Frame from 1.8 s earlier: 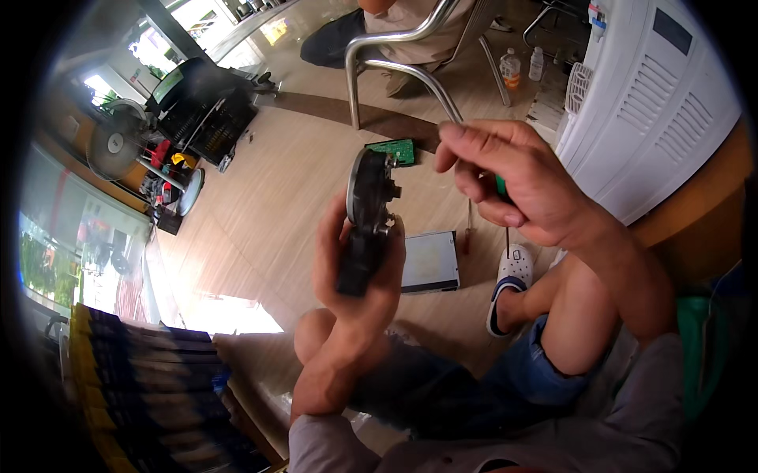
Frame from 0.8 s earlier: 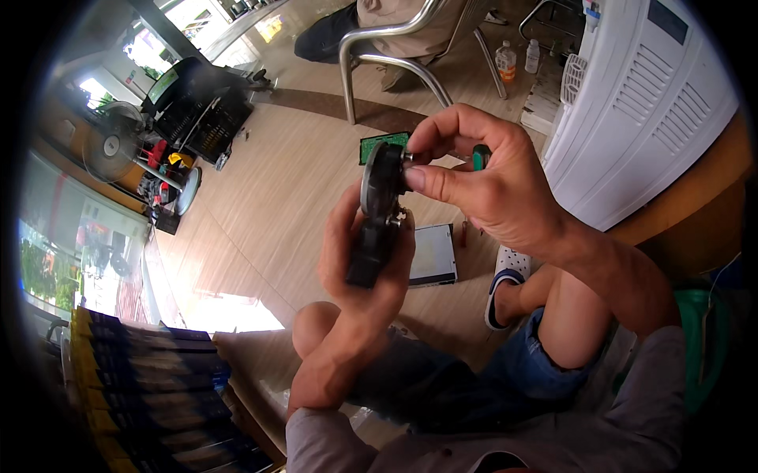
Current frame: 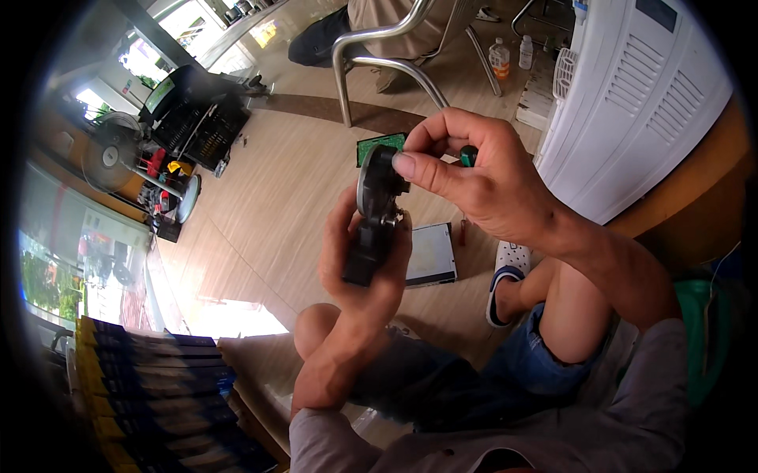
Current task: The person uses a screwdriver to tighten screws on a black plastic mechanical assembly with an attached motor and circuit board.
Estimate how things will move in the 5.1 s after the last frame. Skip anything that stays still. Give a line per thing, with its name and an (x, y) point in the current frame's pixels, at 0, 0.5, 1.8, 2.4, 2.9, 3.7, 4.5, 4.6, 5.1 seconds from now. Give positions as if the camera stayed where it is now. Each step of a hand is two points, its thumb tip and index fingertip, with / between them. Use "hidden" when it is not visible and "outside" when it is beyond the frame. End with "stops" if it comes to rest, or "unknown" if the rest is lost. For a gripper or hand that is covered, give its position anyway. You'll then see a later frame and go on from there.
black plastic gear motor assembly: (375, 215) (376, 215) (365, 213) (365, 214) (364, 213) (370, 217) (371, 215) (372, 215) (392, 222)
green-handled screwdriver: (468, 161) (473, 164) (448, 215) (446, 225) (444, 224) (431, 215) (444, 217) (445, 216) (475, 147)
left hand: (400, 225)/(354, 182) (406, 225)/(358, 181) (399, 222)/(349, 179) (400, 224)/(350, 179) (402, 223)/(351, 179) (412, 227)/(362, 181) (410, 221)/(370, 183) (411, 221)/(372, 183) (391, 205)/(394, 189)
right hand: (405, 159)/(408, 157) (410, 171)/(412, 153) (384, 223)/(393, 212) (395, 225)/(395, 201) (392, 225)/(393, 204) (382, 212)/(405, 210) (390, 216)/(400, 202) (390, 216)/(402, 203) (465, 161)/(440, 129)

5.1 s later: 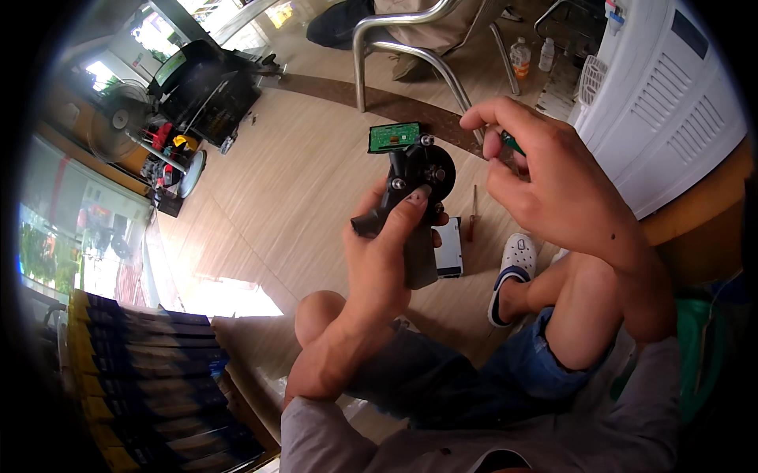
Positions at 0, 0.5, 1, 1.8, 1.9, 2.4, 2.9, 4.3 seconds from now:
green-handled screwdriver: (509, 142) (517, 121) (461, 163) (453, 169) (452, 176) (437, 191) (458, 185) (443, 208)
left hand: (416, 192)/(418, 176) (408, 183)/(418, 175) (402, 182)/(411, 175) (401, 185)/(403, 168) (405, 188)/(405, 168) (395, 188)/(388, 163) (405, 186)/(397, 160) (404, 188)/(394, 162)
right hand: (497, 154)/(475, 119) (492, 134)/(483, 95) (470, 177)/(466, 119) (465, 178)/(458, 119) (462, 186)/(459, 129) (460, 198)/(448, 164) (463, 194)/(470, 162) (449, 220)/(443, 176)

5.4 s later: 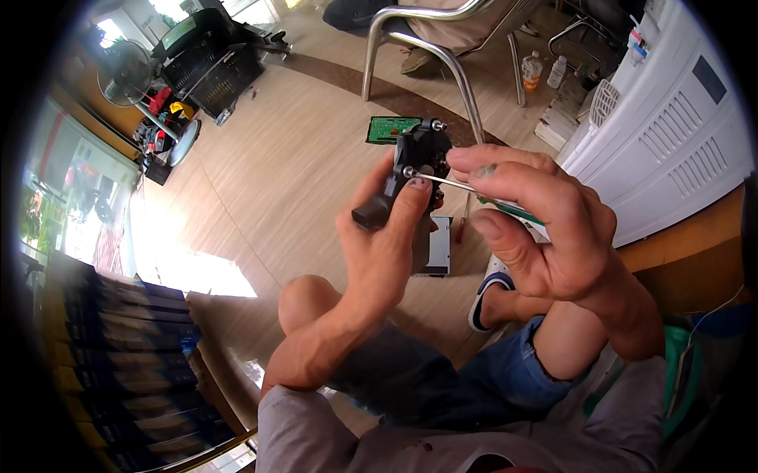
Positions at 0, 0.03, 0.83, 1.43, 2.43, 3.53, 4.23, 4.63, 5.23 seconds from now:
black plastic gear motor assembly: (416, 189) (414, 189) (370, 201) (345, 209) (368, 155) (371, 146) (369, 145) (377, 148) (376, 150)
green-handled screwdriver: (484, 196) (481, 198) hidden hidden hidden (425, 124) (431, 115) (445, 127) (445, 142)
left hand: (419, 177)/(404, 147) (417, 177)/(402, 147) (392, 166)/(391, 150) (372, 164)/(372, 150) (369, 146)/(362, 130) (373, 128)/(360, 111) (373, 129)/(361, 112) (386, 133)/(367, 111) (384, 138)/(362, 115)
right hand: (481, 204)/(487, 168) (476, 206)/(482, 167) (340, 168)/(351, 138) (353, 155)/(358, 129) (419, 167)/(391, 131) (422, 127)/(420, 99) (427, 132)/(431, 93) (463, 118)/(446, 92) (452, 149)/(443, 114)

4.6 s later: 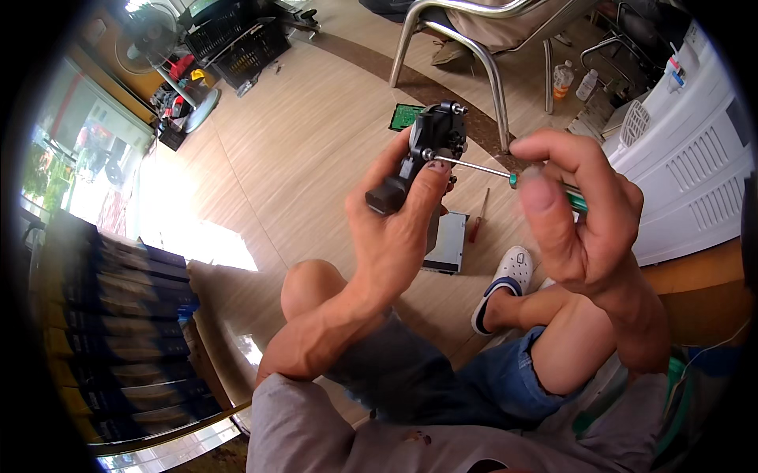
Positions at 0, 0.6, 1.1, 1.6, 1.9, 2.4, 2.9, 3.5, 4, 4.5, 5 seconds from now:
black plastic gear motor assembly: (428, 173) (426, 175) (433, 181) (430, 181) (430, 180) (424, 180) (425, 180) (424, 179) (431, 182) (424, 189) (415, 184)
green-handled screwdriver: (515, 180) (513, 198) (515, 218) (520, 226) (523, 221) (515, 215) (520, 214) (512, 215) (516, 215) (525, 209) (513, 205)
left hand: (441, 161)/(419, 128) (438, 166)/(413, 131) (446, 173)/(422, 133) (443, 173)/(415, 130) (442, 173)/(413, 132) (436, 172)/(407, 134) (433, 172)/(410, 134) (432, 170)/(410, 130) (437, 168)/(420, 136) (424, 156)/(434, 153) (406, 152)/(425, 148)
right hand: (535, 174)/(523, 141) (518, 204)/(518, 168) (510, 221)/(523, 185) (510, 225)/(529, 197) (524, 222)/(522, 190) (518, 216)/(520, 185) (517, 217)/(521, 188) (518, 216)/(524, 200) (517, 216)/(522, 198) (526, 209)/(535, 196) (516, 205)/(524, 198)

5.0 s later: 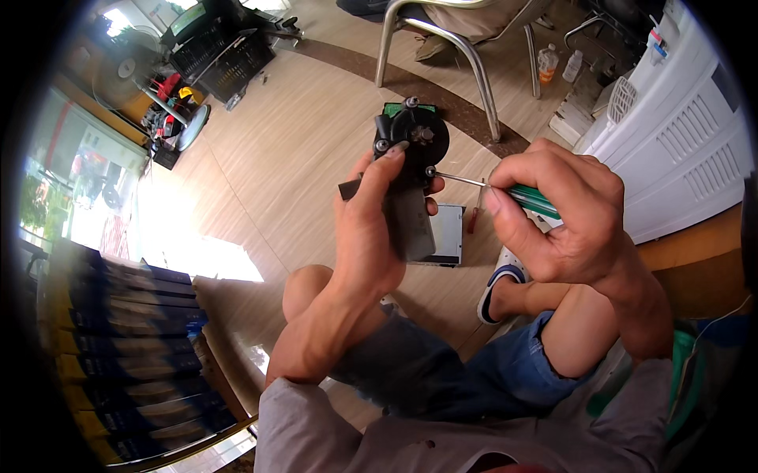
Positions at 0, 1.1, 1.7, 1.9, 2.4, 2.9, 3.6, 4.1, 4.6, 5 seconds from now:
black plastic gear motor assembly: (405, 180) (403, 180) (400, 176) (396, 177) (398, 174) (399, 175) (404, 178) (412, 182) (391, 176) (373, 166)
green-handled screwdriver: (501, 190) (497, 192) (498, 187) (496, 185) (491, 192) (498, 187) (503, 192) (513, 180) (485, 181) hidden
left hand: (393, 150)/(412, 144) (398, 156)/(402, 131) (395, 153)/(398, 130) (391, 154)/(395, 130) (389, 154)/(392, 129) (388, 153)/(402, 136) (390, 154)/(410, 134) (396, 154)/(419, 142) (381, 157)/(396, 132) (350, 138)/(385, 133)
right hand: (505, 190)/(511, 182) (499, 184)/(493, 147) (496, 188)/(493, 158) (496, 186)/(495, 155) (485, 202)/(495, 172) (499, 185)/(497, 151) (489, 204)/(505, 166) (520, 142)/(530, 163) (450, 164)/(461, 167) (412, 158)/(429, 164)

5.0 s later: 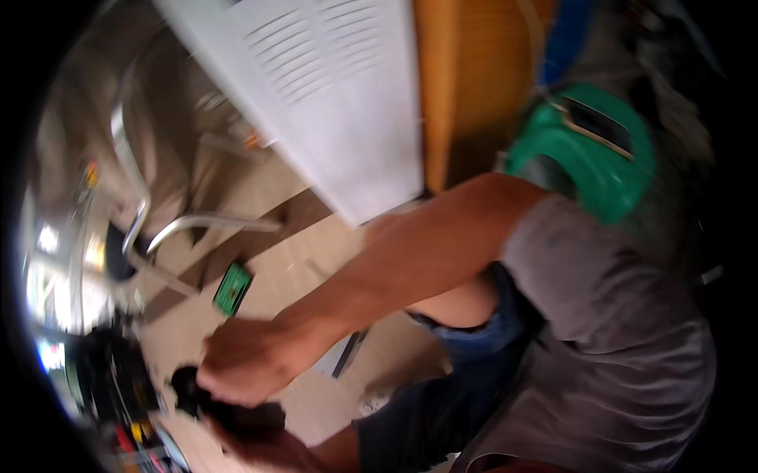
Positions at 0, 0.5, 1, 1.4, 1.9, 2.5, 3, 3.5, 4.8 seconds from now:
black plastic gear motor assembly: (229, 412) (234, 407) (235, 405) (231, 396) (235, 397) (237, 394) stops
green-handled screwdriver: hidden hidden hidden hidden hidden (251, 352) (236, 336) (240, 358) (218, 323)
left hand: (204, 420)/(209, 388) (197, 403)/(209, 384) (204, 403)/(208, 374) (208, 412)/(206, 380) (218, 399)/(210, 381) (221, 392)/(215, 375) (240, 386)/(207, 375) (247, 381)/(214, 370) (258, 386)/(209, 379)
right hand: (228, 391)/(238, 377) (240, 386)/(229, 374) (231, 394)/(231, 374) (244, 375)/(241, 369) (244, 371)/(239, 370) (242, 367)/(226, 369) (225, 369)/(216, 359) (230, 387)/(218, 373) (205, 354)/(195, 342)

